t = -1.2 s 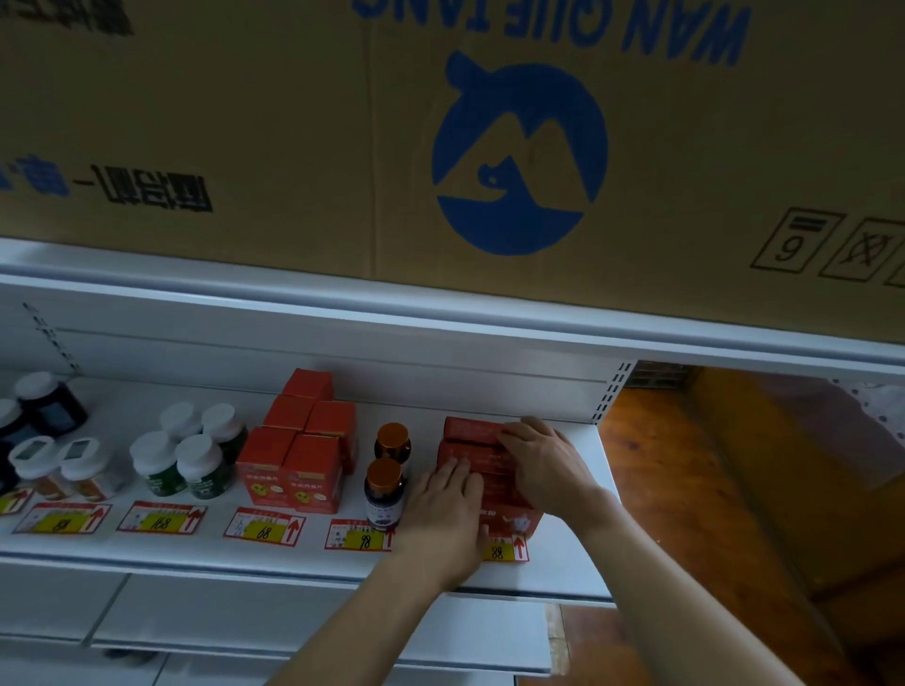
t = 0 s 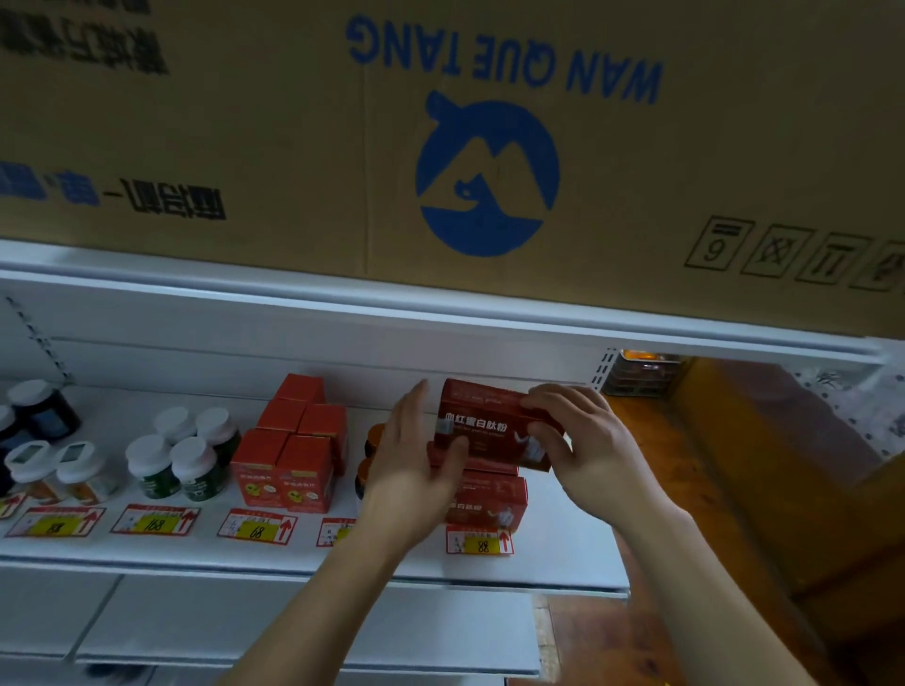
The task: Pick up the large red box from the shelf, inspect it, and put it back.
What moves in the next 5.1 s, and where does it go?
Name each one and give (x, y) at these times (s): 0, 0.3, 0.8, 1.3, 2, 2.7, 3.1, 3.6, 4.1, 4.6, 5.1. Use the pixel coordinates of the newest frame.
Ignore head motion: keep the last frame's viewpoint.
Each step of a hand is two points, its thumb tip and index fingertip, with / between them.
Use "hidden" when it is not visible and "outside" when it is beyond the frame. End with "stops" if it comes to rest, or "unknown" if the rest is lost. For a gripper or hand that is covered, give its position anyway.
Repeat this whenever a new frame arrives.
large red box: (495, 423) (502, 452) (505, 461) (498, 463) (501, 472) (499, 467) (503, 467) (499, 476) (509, 466) (507, 473) (496, 458)
left hand: (462, 433)/(430, 382) (448, 455)/(433, 411) (448, 482)/(436, 444) (433, 486)/(428, 442) (429, 471)/(430, 437) (440, 489)/(430, 462) (438, 482)/(431, 443) (438, 483)/(426, 450) (435, 473)/(437, 437) (435, 478)/(435, 441) (441, 474)/(424, 455)
right hand: (536, 424)/(527, 400) (549, 449)/(569, 412) (565, 484)/(581, 458) (541, 498)/(567, 442) (564, 504)/(588, 471) (560, 508)/(578, 481) (560, 502)/(579, 458) (550, 498)/(577, 470) (561, 498)/(589, 463) (565, 500)/(590, 458) (564, 507)/(575, 492)

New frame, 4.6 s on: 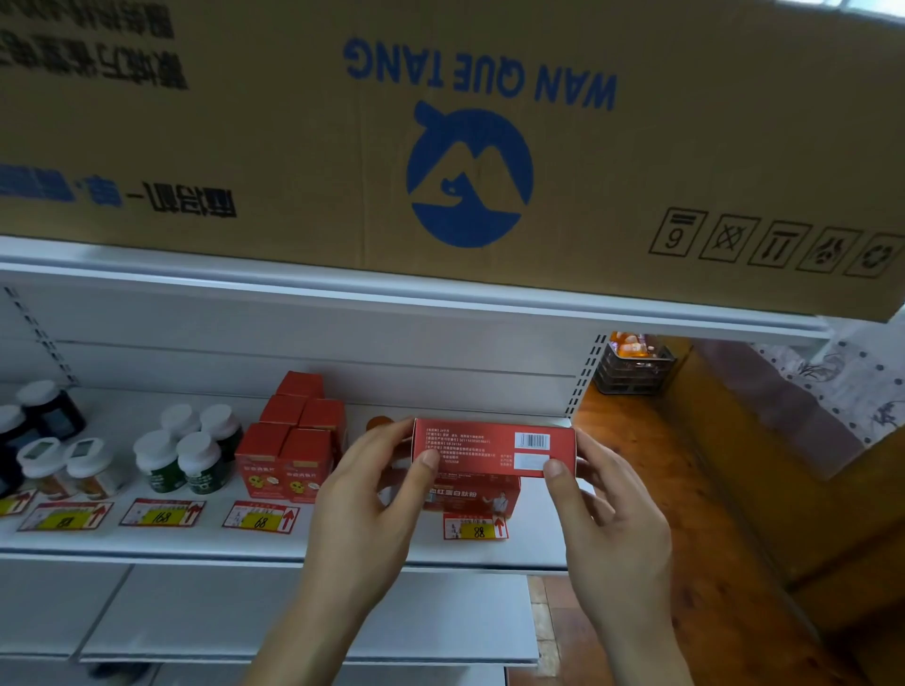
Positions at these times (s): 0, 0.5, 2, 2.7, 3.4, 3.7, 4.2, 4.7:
large red box: (495, 447) (484, 434) (476, 419) (483, 431) (476, 396) (467, 411) (459, 420) (469, 421)
left hand: (429, 453)/(429, 421) (435, 450)/(419, 434) (426, 435)/(389, 383) (445, 448)/(420, 383) (470, 467)/(463, 422) (464, 490)/(460, 443) (460, 490)/(459, 443) (467, 456)/(451, 408)
right hand: (547, 470)/(570, 431) (547, 477)/(559, 466) (530, 463)/(553, 414) (521, 452)/(546, 422) (494, 406)/(490, 384) (484, 421)/(475, 401) (479, 430)/(461, 417) (486, 430)/(487, 401)

